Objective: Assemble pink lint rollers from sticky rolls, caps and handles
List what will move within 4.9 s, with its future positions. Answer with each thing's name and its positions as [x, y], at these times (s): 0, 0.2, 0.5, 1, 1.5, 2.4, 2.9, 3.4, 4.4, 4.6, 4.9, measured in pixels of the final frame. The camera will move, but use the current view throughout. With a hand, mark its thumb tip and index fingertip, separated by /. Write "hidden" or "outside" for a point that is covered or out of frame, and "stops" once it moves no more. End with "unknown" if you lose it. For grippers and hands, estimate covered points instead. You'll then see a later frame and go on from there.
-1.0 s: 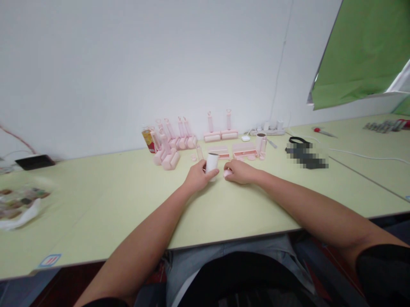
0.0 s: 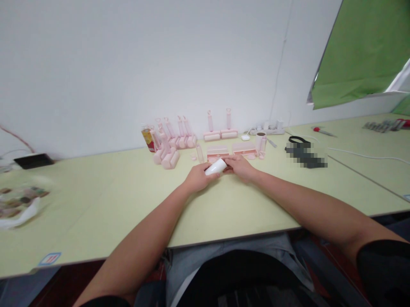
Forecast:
white sticky roll: [216, 167] [214, 166] [210, 163] [207, 163] [201, 160] [213, 167] stops
left hand: [219, 175]/[217, 169] [217, 173]/[213, 168] [214, 170]/[210, 166] [212, 169]/[206, 166] [205, 160]/[204, 163] [215, 175]/[212, 170] [216, 177]/[212, 171] [215, 176]/[212, 170] stops
right hand: [224, 160]/[220, 162] [226, 160]/[223, 160] [267, 129]/[267, 126] [284, 142]/[298, 134] [235, 153]/[232, 151] [227, 165]/[226, 165] [224, 175]/[226, 174] [227, 165]/[224, 160] [224, 163]/[228, 163] [224, 162]/[225, 160] [223, 165]/[221, 160]

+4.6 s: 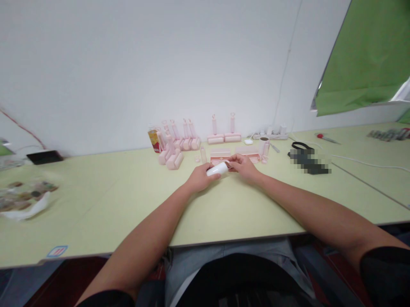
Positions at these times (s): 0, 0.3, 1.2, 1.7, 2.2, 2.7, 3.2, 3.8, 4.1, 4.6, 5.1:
white sticky roll: [217, 170] [217, 169] [217, 169] [217, 171] [217, 171] [217, 171] [217, 172] [217, 171] [217, 170] [214, 167] [205, 165]
small pink end cap: [228, 164] [227, 165] [227, 165] [227, 167] [227, 167] [227, 167] [227, 168] [226, 167] [226, 167] [220, 164] [206, 156]
left hand: [219, 176]/[217, 170] [220, 176]/[217, 170] [220, 176]/[217, 169] [221, 177]/[220, 171] [221, 177]/[220, 171] [221, 177]/[220, 171] [221, 177]/[220, 170] [221, 177]/[220, 170] [221, 176]/[220, 169] [219, 172]/[216, 167] [209, 162]/[204, 153]
right hand: [227, 164]/[228, 163] [226, 167]/[224, 162] [227, 168]/[225, 163] [225, 171]/[223, 166] [225, 171]/[222, 166] [225, 172]/[222, 167] [225, 172]/[222, 167] [226, 171]/[220, 165] [226, 172]/[220, 165] [228, 167]/[231, 149] [231, 167]/[228, 158]

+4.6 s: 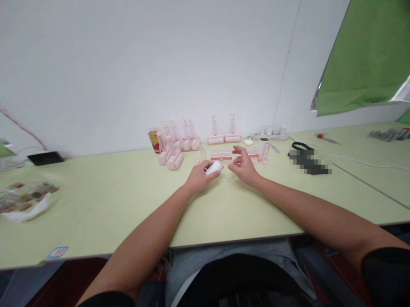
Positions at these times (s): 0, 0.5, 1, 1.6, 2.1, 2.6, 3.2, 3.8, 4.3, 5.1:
white sticky roll: [214, 168] [205, 166] [208, 169] [204, 165] [212, 166] [216, 169] [213, 167] [212, 168] [212, 165] [212, 164]
small pink end cap: [220, 165] [206, 157] hidden hidden hidden hidden hidden hidden hidden hidden
small pink end cap: hidden hidden hidden [226, 174] [225, 168] [228, 167] [222, 161] [221, 162] [219, 158] [216, 156]
left hand: [219, 173]/[216, 167] [209, 163]/[204, 153] [203, 160]/[194, 161] [199, 157]/[192, 156] [206, 163]/[203, 161] [217, 177]/[213, 170] [217, 177]/[212, 171] [217, 177]/[214, 169] [217, 174]/[212, 169] [218, 173]/[212, 169]
right hand: [228, 167]/[231, 149] [231, 167]/[228, 159] [217, 174]/[214, 164] [226, 176]/[225, 173] [226, 171]/[221, 165] [223, 162]/[223, 166] [221, 165]/[219, 157] [221, 165]/[218, 159] [220, 168]/[219, 156] [220, 172]/[215, 155]

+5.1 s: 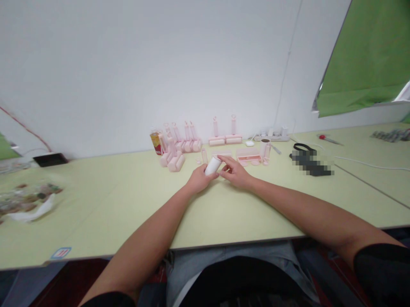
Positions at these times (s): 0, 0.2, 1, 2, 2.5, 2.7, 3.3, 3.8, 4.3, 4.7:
white sticky roll: [213, 165] [213, 165] [213, 165] [211, 165] [206, 160] [202, 160] [207, 163] [206, 164] [213, 168] [213, 167]
pink roller holder frame: [218, 161] [218, 161] [218, 161] [223, 162] [219, 167] [217, 167] [223, 187] [224, 196] [222, 185] [218, 187]
left hand: [219, 174]/[213, 170] [218, 174]/[213, 170] [218, 174]/[213, 169] [217, 173]/[211, 169] [213, 165]/[208, 166] [209, 161]/[206, 165] [211, 161]/[213, 171] [210, 162]/[211, 171] [217, 164]/[218, 176] [215, 163]/[217, 174]
right hand: [221, 173]/[217, 156] [221, 173]/[216, 157] [224, 169]/[224, 147] [233, 166]/[232, 164] [231, 172]/[231, 171] [230, 168]/[229, 166] [227, 160]/[231, 167] [223, 177]/[224, 179] [226, 167]/[225, 170] [225, 166]/[225, 169]

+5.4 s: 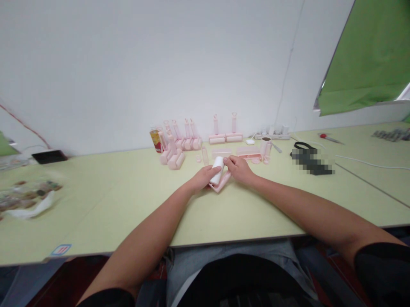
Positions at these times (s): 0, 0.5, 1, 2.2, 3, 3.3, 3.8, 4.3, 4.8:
pink roller holder frame: [222, 183] [217, 180] [217, 177] [218, 175] [218, 174] [218, 172] [220, 172] [220, 174] [220, 176]
left hand: [222, 168]/[219, 174] [218, 173]/[217, 172] [216, 176]/[218, 168] [217, 174]/[215, 168] [220, 172]/[215, 168] [220, 170]/[216, 166] [220, 171]/[215, 165] [220, 175]/[214, 165] [221, 180]/[215, 168]
right hand: [225, 159]/[230, 168] [222, 160]/[222, 168] [220, 168]/[220, 174] [216, 172]/[219, 179] [218, 169]/[221, 175] [220, 167]/[223, 174] [221, 168]/[223, 175] [221, 165]/[219, 174] [220, 168]/[222, 176]

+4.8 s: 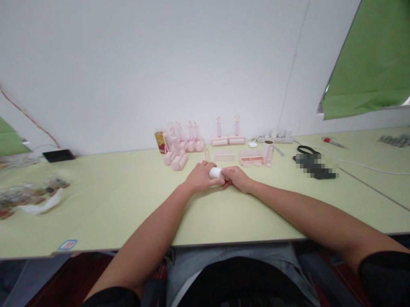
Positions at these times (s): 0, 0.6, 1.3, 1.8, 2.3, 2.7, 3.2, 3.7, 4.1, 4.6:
white sticky roll: [215, 172] [216, 174] [220, 167] [220, 166] [221, 167] stops
left hand: [223, 182]/[218, 169] [226, 183]/[217, 173] [220, 169]/[213, 158] [218, 168]/[215, 161] [217, 168]/[215, 161] [218, 168]/[216, 162] [220, 170]/[217, 164] stops
right hand: [222, 170]/[225, 178] [219, 173]/[225, 180] [228, 162]/[224, 168] [229, 161]/[226, 167] [230, 160]/[227, 166] [230, 159]/[227, 166] [231, 159]/[227, 165] [231, 160]/[228, 166] stops

